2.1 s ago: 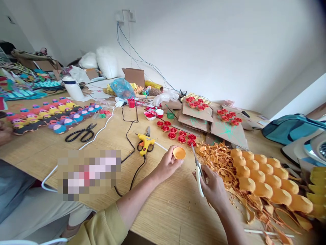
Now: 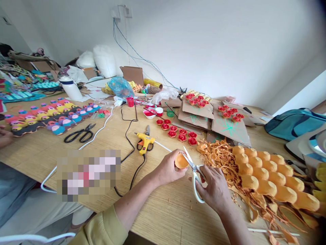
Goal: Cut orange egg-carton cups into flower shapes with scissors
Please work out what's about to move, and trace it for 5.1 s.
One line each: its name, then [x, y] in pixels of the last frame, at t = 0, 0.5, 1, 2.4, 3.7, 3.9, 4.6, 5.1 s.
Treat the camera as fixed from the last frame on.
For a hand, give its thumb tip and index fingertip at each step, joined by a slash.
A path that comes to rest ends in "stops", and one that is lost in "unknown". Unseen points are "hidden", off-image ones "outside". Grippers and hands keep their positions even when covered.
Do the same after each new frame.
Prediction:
white-handled scissors: [195, 169] [197, 170] [198, 167] [198, 168] [211, 161] [208, 162] stops
orange egg-carton cup: [181, 161] [181, 160] [180, 155] [177, 153] [192, 168] [191, 171] [190, 177] [190, 174]
left hand: [186, 169]/[187, 159] [185, 170]/[185, 157] [186, 165]/[184, 151] [173, 151]/[183, 148] [189, 162]/[190, 161] [189, 165]/[193, 166] [187, 169]/[191, 172] [184, 164]/[189, 166]
right hand: [196, 178]/[201, 181] [195, 177]/[202, 184] [195, 174]/[200, 179] [193, 175]/[192, 178] [197, 170]/[199, 163] [196, 171]/[198, 164] [192, 179]/[194, 168] [195, 176]/[196, 167]

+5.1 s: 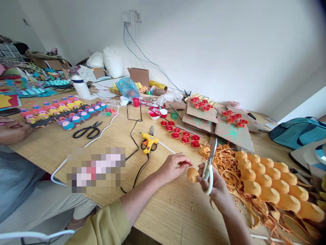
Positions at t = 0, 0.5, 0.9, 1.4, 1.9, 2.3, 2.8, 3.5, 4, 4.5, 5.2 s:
white-handled scissors: [209, 166] [209, 166] [211, 168] [209, 169] [209, 167] [205, 165] [191, 178] [184, 225] [191, 194] [197, 188] [190, 188]
orange egg-carton cup: [193, 175] [194, 178] [194, 177] [192, 177] [192, 174] [188, 174] [169, 142] [170, 141] [170, 144] [172, 145] [176, 150]
left hand: [187, 165]/[192, 167] [190, 170]/[192, 172] [187, 165]/[188, 166] [186, 162]/[191, 164] [195, 168]/[192, 169] [194, 170]/[191, 172] [166, 139]/[165, 140] [166, 139]/[164, 141] [167, 141]/[166, 141] [169, 143]/[168, 142] [177, 149]/[176, 147]
right hand: [198, 178]/[199, 168] [198, 177]/[199, 169] [199, 179]/[201, 169] [197, 179]/[198, 169] [196, 177]/[199, 169] [193, 176]/[196, 169] [192, 188]/[197, 196] [192, 235]/[197, 240] [191, 204]/[196, 212] [195, 193]/[200, 201] [193, 195]/[198, 202]

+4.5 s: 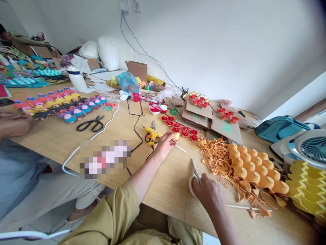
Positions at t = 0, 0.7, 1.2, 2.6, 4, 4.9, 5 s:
white-handled scissors: [196, 174] [190, 173] [198, 151] [193, 158] stops
orange egg-carton cup: [176, 137] [180, 141] [182, 142] [185, 146] [187, 148] stops
left hand: [174, 135]/[172, 135] [181, 140]/[179, 139] [184, 142]/[184, 138] [182, 140]/[188, 146] [187, 144]/[190, 145] [190, 149]/[189, 145] [190, 149]/[190, 145]
right hand: [194, 177]/[198, 183] [192, 179]/[197, 184] [197, 157]/[196, 158] [193, 166]/[195, 166] [192, 167]/[199, 171] [192, 167]/[197, 167] [192, 167]/[198, 168]

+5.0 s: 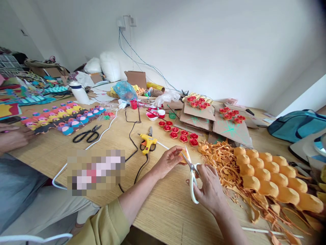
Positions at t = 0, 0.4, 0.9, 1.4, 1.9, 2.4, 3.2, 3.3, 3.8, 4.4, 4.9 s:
white-handled scissors: [193, 169] [193, 170] [192, 170] [192, 169] [192, 170] [195, 168] [200, 165] [196, 165] [192, 166] stops
orange egg-carton cup: [183, 158] [183, 157] [182, 156] [183, 155] [183, 155] [181, 153] [180, 151] [179, 150] [180, 151] stops
left hand: [184, 158]/[185, 152] [183, 158]/[185, 151] [182, 157]/[185, 150] [186, 162]/[186, 151] [185, 161]/[184, 149] [185, 159]/[184, 147] [179, 151]/[182, 147] [177, 148]/[181, 147] [179, 152]/[179, 151] [182, 153]/[180, 152] [181, 154]/[179, 153]
right hand: [190, 179]/[196, 180] [190, 179]/[198, 185] [189, 179]/[195, 182] [190, 179]/[196, 182] [190, 180]/[196, 186] [191, 175]/[194, 180] [196, 173]/[196, 173] [193, 175]/[196, 177] [191, 176]/[197, 177] [193, 173]/[197, 171] [193, 175]/[198, 177]

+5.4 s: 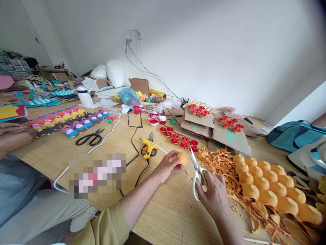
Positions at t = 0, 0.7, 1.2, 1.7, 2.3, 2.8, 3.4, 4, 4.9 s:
white-handled scissors: [198, 170] [194, 171] [195, 171] [198, 170] [193, 176] [193, 174] [193, 175] [197, 173] [199, 174]
left hand: [181, 158]/[180, 157] [183, 160]/[180, 158] [183, 160]/[180, 157] [182, 160]/[182, 152] [185, 161]/[183, 153] [187, 165]/[185, 154] [186, 165]/[184, 154] [183, 160]/[182, 151] [185, 163]/[184, 153]
right hand: [196, 179]/[201, 184] [193, 180]/[198, 178] [195, 178]/[199, 183] [195, 178]/[198, 184] [191, 184]/[193, 188] [191, 184]/[195, 188] [191, 184]/[196, 191] [194, 180]/[195, 186] [196, 179]/[192, 182]

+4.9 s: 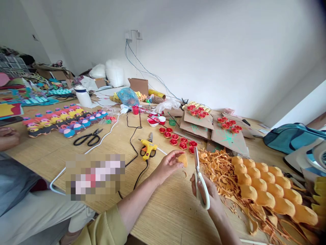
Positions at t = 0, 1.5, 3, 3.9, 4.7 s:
white-handled scissors: [199, 176] [192, 178] [192, 177] [193, 172] [196, 173]
right hand: [196, 181]/[191, 183] [190, 185]/[192, 193] [190, 185]/[193, 193] [193, 181]/[197, 180] [193, 180]/[196, 188]

